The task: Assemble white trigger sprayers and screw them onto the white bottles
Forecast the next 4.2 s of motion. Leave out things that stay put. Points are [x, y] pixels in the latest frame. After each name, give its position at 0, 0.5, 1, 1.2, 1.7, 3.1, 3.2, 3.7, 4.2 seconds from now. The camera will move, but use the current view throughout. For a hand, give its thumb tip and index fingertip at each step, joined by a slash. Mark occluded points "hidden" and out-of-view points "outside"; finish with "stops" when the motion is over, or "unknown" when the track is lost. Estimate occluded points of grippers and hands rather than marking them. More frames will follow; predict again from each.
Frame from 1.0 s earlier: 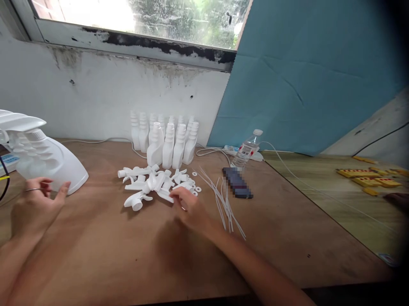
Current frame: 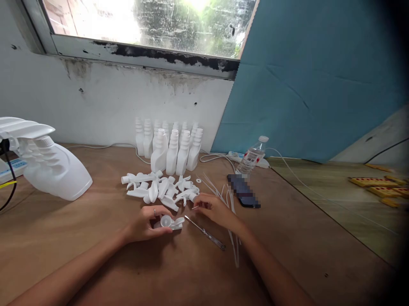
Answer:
white trigger sprayer head: [170, 224] [164, 220] [163, 219] [162, 220] [163, 219] [169, 219] stops
small white washer: [191, 218] [164, 216] [164, 216] [164, 218] [164, 216] hidden hidden hidden hidden
thin white dip tube: hidden hidden hidden hidden hidden [220, 212] [219, 212] [209, 192] [219, 187]
right hand: [195, 208]/[195, 210] [177, 221]/[167, 219] [177, 225]/[168, 221] [174, 226]/[166, 222] [175, 223]/[163, 221] [220, 197]/[221, 202] [222, 188]/[222, 192] [218, 186]/[218, 184] [219, 182]/[217, 185]

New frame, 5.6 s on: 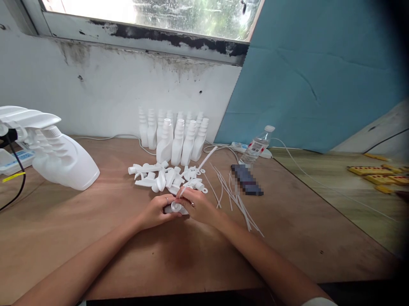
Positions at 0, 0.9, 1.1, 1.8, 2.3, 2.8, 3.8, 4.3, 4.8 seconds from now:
white trigger sprayer head: [176, 209] [173, 220] [170, 218] [269, 113] [293, 115] [243, 122] [177, 146] [180, 152] [174, 149]
thin white dip tube: [198, 170] [196, 164] [202, 171] [222, 116] [213, 114] [211, 124] hidden hidden hidden
white plastic bottle: [164, 144] [164, 144] [164, 144] [164, 142] [148, 129] [174, 140] [177, 193] [180, 197] [176, 193]
left hand: [181, 215]/[183, 205] [174, 207]/[171, 214] [166, 195]/[167, 212] [165, 151]/[159, 144] [139, 137]/[140, 126] [160, 154]/[163, 140] [175, 148]/[173, 138] [172, 157]/[172, 152] [169, 152]/[171, 146]
right hand: [177, 198]/[181, 204] [184, 208]/[169, 202] [180, 212]/[166, 202] [244, 115]/[262, 105] [265, 109]/[281, 101] [221, 126]/[226, 118] [167, 157]/[170, 160] [175, 170]/[172, 175] [176, 167]/[170, 167]

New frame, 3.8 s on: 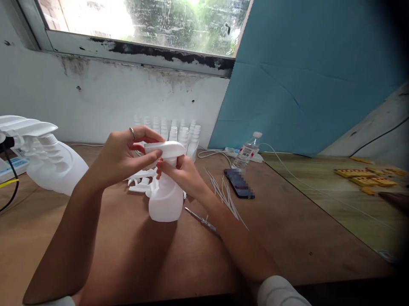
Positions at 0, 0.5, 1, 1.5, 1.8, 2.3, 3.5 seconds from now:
white trigger sprayer head: [166, 151] [168, 157] [163, 155] [161, 158] stops
left hand: [163, 154]/[162, 144] [161, 161]/[161, 157] [158, 157]/[161, 151] [153, 161]/[153, 158] [153, 161]/[151, 159] stops
right hand: [157, 161]/[160, 165] [164, 174]/[163, 178] [165, 171]/[160, 171] [157, 172]/[155, 175] [154, 173]/[153, 175] [153, 173]/[156, 170] [155, 173]/[157, 166]

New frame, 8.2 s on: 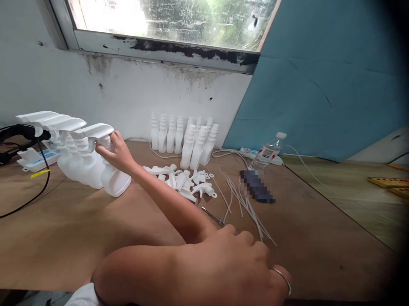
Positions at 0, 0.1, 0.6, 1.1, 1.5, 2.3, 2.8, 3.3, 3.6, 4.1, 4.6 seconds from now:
white trigger sprayer head: hidden hidden hidden [171, 184] [172, 186] [187, 191] [190, 211] stops
small white washer: hidden hidden hidden hidden [216, 194] [212, 187] [196, 206] [194, 208] hidden hidden hidden
left hand: outside/[266, 290] [278, 299]/[257, 276] outside/[265, 291] [215, 242]/[207, 242] [176, 193]/[178, 177] [186, 195]/[183, 186] [189, 217]/[190, 210] [186, 217]/[191, 204] [188, 217]/[193, 210] stops
right hand: [94, 145]/[99, 138] [93, 145]/[98, 137] [86, 151]/[97, 142] [182, 180]/[178, 175] [217, 193]/[214, 192] [215, 187]/[212, 188] [204, 208]/[199, 208] [205, 210]/[196, 210] [206, 212]/[197, 212] [200, 212]/[196, 214] [200, 213]/[196, 214]

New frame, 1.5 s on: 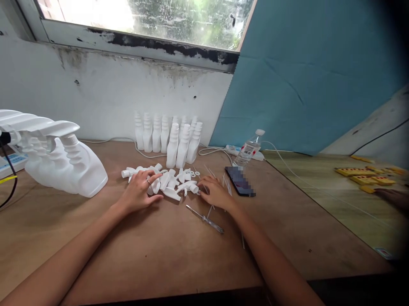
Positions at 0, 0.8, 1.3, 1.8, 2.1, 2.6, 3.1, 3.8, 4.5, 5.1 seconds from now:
white trigger sprayer head: [155, 186] [168, 191] [172, 210] [171, 211] [172, 211] [170, 211] [170, 212] [172, 211] stops
small white washer: [199, 192] [194, 185] [176, 206] [175, 207] hidden hidden hidden hidden hidden hidden
thin white dip tube: hidden hidden hidden hidden hidden hidden hidden [207, 190] [214, 175] [204, 187]
left hand: [159, 194]/[161, 177] [166, 195]/[164, 186] [171, 216]/[172, 210] [168, 217]/[173, 204] [170, 217]/[176, 209] [171, 217]/[178, 211] [170, 217]/[177, 211] [170, 218]/[178, 207] [171, 221]/[180, 205] [169, 221]/[183, 203]
right hand: [201, 191]/[197, 189] [196, 185]/[193, 186] [185, 207]/[179, 207] [186, 209]/[176, 209] [187, 211]/[177, 212] [181, 211]/[177, 213] [181, 212]/[177, 213] [207, 194]/[210, 197] [195, 189]/[196, 190] [189, 198]/[188, 197]

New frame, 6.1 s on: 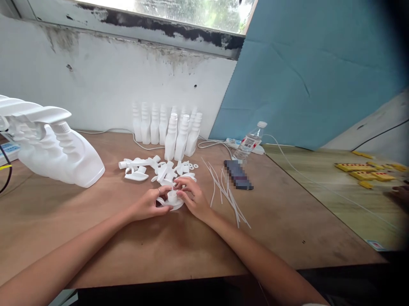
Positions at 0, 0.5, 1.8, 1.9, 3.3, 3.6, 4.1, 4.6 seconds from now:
white trigger sprayer head: [171, 201] [190, 180] [349, 89] [326, 89] [167, 139] stops
thin white dip tube: [176, 174] [196, 154] [224, 113] [217, 116] hidden hidden hidden hidden
white plastic bottle: [171, 138] [171, 138] [146, 116] [148, 118] [163, 177] stops
left hand: [171, 208]/[175, 191] [174, 153]/[172, 156] [133, 125]/[137, 109] [136, 129]/[141, 113] [160, 133]/[162, 131] [162, 138]/[154, 143] [163, 139]/[151, 144] [164, 139]/[151, 145]
right hand: [180, 192]/[178, 185] [199, 182]/[191, 172] [304, 107]/[306, 95] [287, 109]/[290, 97] [164, 152]/[166, 140] [159, 157]/[167, 143] [158, 154]/[169, 131] [162, 154]/[160, 144]

